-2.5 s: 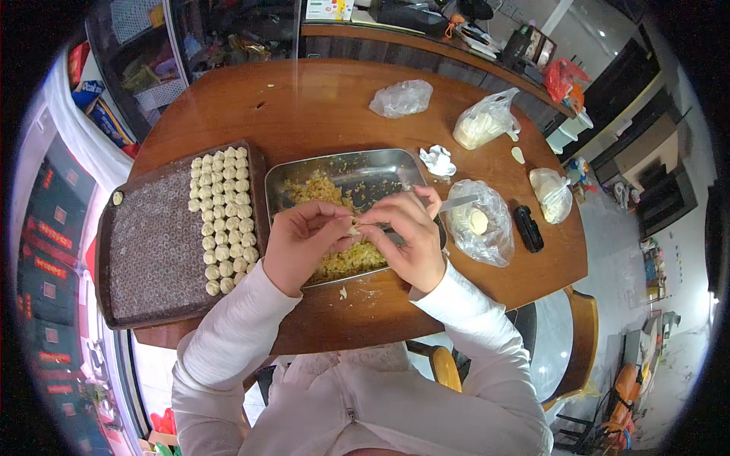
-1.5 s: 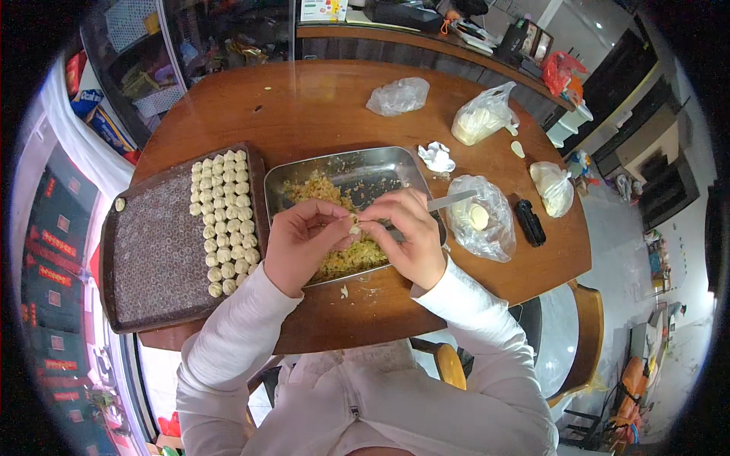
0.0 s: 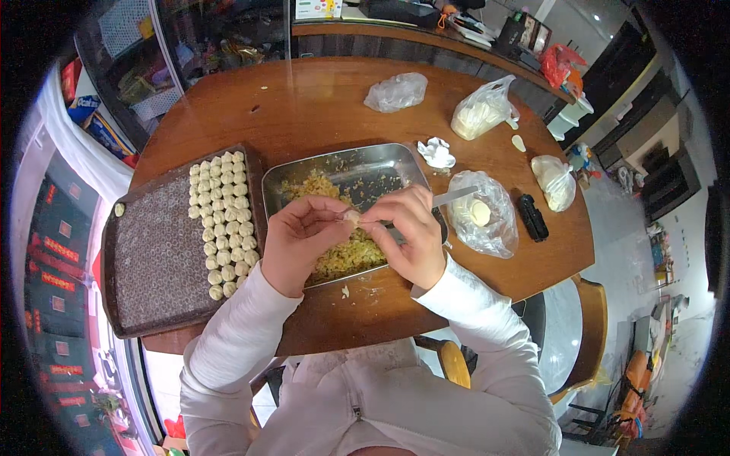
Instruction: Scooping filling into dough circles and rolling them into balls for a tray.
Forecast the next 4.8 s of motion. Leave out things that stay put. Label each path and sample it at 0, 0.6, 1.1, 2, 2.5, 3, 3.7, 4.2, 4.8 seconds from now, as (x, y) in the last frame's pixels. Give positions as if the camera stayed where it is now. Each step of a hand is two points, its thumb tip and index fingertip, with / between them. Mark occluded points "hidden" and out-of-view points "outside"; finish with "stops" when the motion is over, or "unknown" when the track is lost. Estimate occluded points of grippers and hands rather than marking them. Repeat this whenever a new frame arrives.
small pleated dough ball: (352, 217) (351, 221) (351, 219) (348, 220) (355, 226) (356, 226) (353, 230) (359, 234) (363, 231)
left hand: (348, 228)/(345, 211) (348, 229)/(347, 216) (349, 232)/(349, 210) (342, 233)/(340, 215) (334, 230)/(341, 211) (353, 228)/(345, 204) (355, 237)/(347, 204) (358, 239)/(346, 204) (362, 241)/(351, 203)
right hand: (372, 226)/(372, 218) (366, 233)/(367, 223) (371, 228)/(371, 221) (372, 225)/(372, 219) (370, 234)/(356, 209) (364, 238)/(359, 213) (363, 244)/(357, 225) stops

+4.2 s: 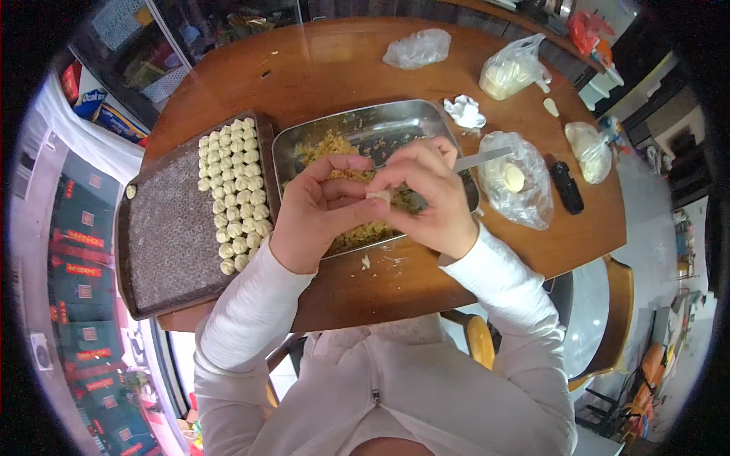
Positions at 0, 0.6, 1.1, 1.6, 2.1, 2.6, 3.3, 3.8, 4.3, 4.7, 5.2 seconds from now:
small pleated dough ball: (379, 198) (382, 196) (379, 192) (378, 192) (380, 191) (377, 189) (376, 193) (317, 136) (200, 177) (199, 194) (209, 191)
flat metal filling knife: (459, 164) (469, 162) (461, 164) (465, 163) (468, 162) (467, 163) (468, 163) (446, 170) (430, 176) (437, 169) (438, 173)
left hand: (377, 204)/(364, 166) (383, 207)/(369, 165) (378, 206)/(366, 161) (376, 204)/(363, 161) (377, 203)/(363, 159) (375, 201)/(360, 156) (374, 198)/(360, 159) (314, 146)/(312, 128) (206, 194)/(195, 169) (201, 204)/(194, 194) (204, 202)/(190, 185)
right hand: (382, 205)/(375, 185) (386, 207)/(378, 187) (385, 205)/(374, 179) (387, 203)/(378, 182) (389, 201)/(377, 180) (390, 199)/(378, 179) (385, 205)/(376, 183) (460, 123)/(455, 111) (436, 144)/(442, 134) (420, 156)/(423, 155) (427, 154)/(425, 154)

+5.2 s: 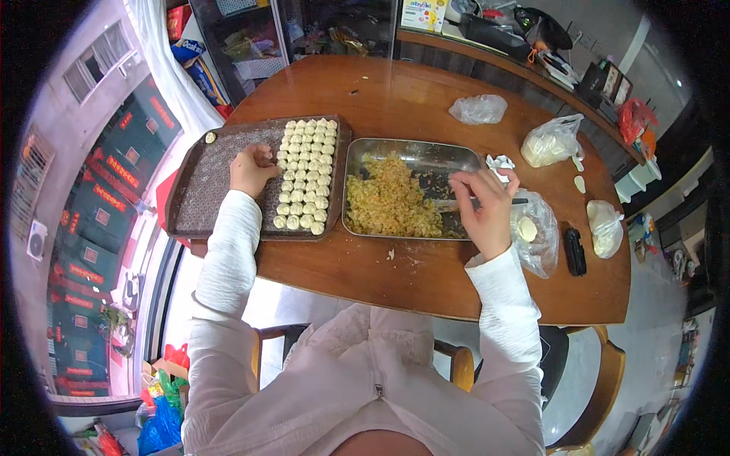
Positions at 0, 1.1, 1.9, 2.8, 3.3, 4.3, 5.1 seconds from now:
flat metal filling knife: (468, 204) (485, 202) (485, 202) (491, 201) (469, 198) (479, 199) (479, 199)
round dough wrapper: hidden hidden (525, 232) (432, 203) (382, 165) (342, 188) (339, 190)
round dough wrapper: hidden hidden hidden (392, 198) (372, 212) stops
left hand: (275, 170)/(269, 152) (344, 142)/(346, 127) (400, 178)/(408, 160) (420, 197)/(426, 163) (377, 166)/(385, 155) (338, 185)/(338, 164) (320, 167)/(324, 150)
right hand: (462, 182)/(461, 182) (526, 231)/(529, 220) (527, 233)/(533, 227) (450, 199)/(443, 178) (493, 195)/(482, 184) (646, 413)/(627, 405) (659, 378)/(644, 375)

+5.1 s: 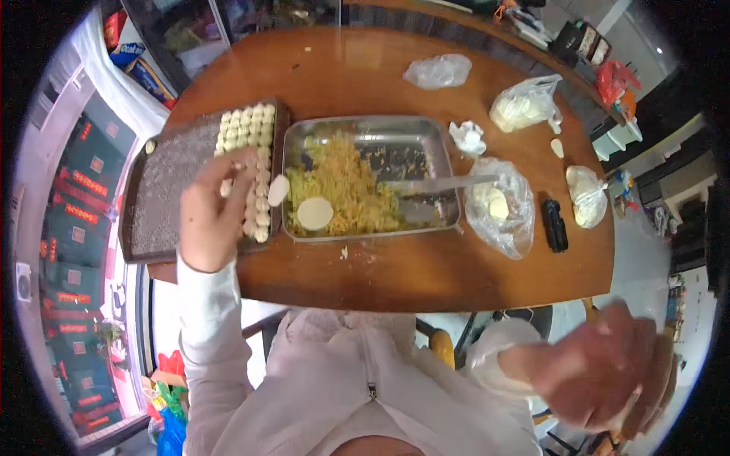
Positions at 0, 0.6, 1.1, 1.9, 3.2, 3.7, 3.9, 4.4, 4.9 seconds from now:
flat metal filling knife: (439, 184) (439, 184) (439, 184) (439, 184) (428, 158) (433, 151) (438, 142) (383, 174) (439, 151)
round dough wrapper: (278, 190) (278, 190) (278, 190) (278, 190) (334, 154) (320, 147) (331, 154) stops
left hand: (244, 177)/(246, 155) (379, 414)/(421, 413) (334, 439)/(375, 450) (256, 184)/(270, 162) (318, 148)/(330, 139) (308, 142)/(317, 133) (316, 149)/(329, 142) (314, 154)/(329, 141) (309, 149)/(326, 139)
right hand: (632, 434)/(618, 428) (624, 268)/(624, 281) unknown

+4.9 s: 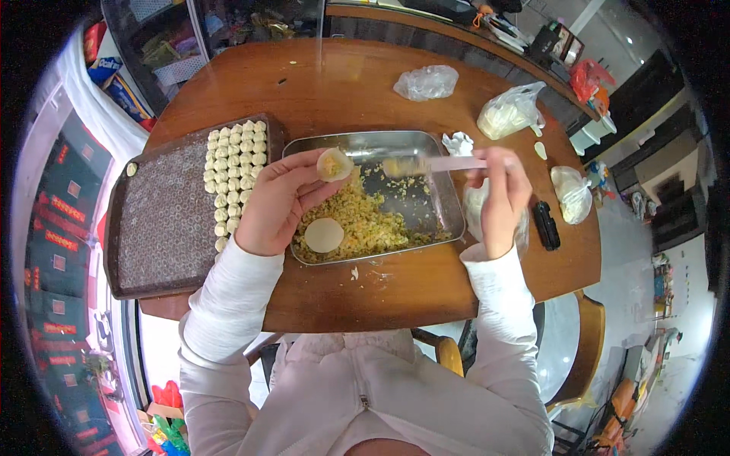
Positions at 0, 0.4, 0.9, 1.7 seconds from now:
flat metal filling knife: (445, 164) (451, 195) (469, 204) (463, 200)
round dough wrapper: (334, 165) (348, 178) (362, 188) (365, 191)
left hand: (316, 166)/(330, 155) (333, 171)/(346, 167) (350, 190)/(363, 183) (353, 196)/(364, 185)
right hand: (494, 157)/(480, 158) (474, 185)/(467, 184) (374, 207)/(368, 191) (380, 197)/(383, 189)

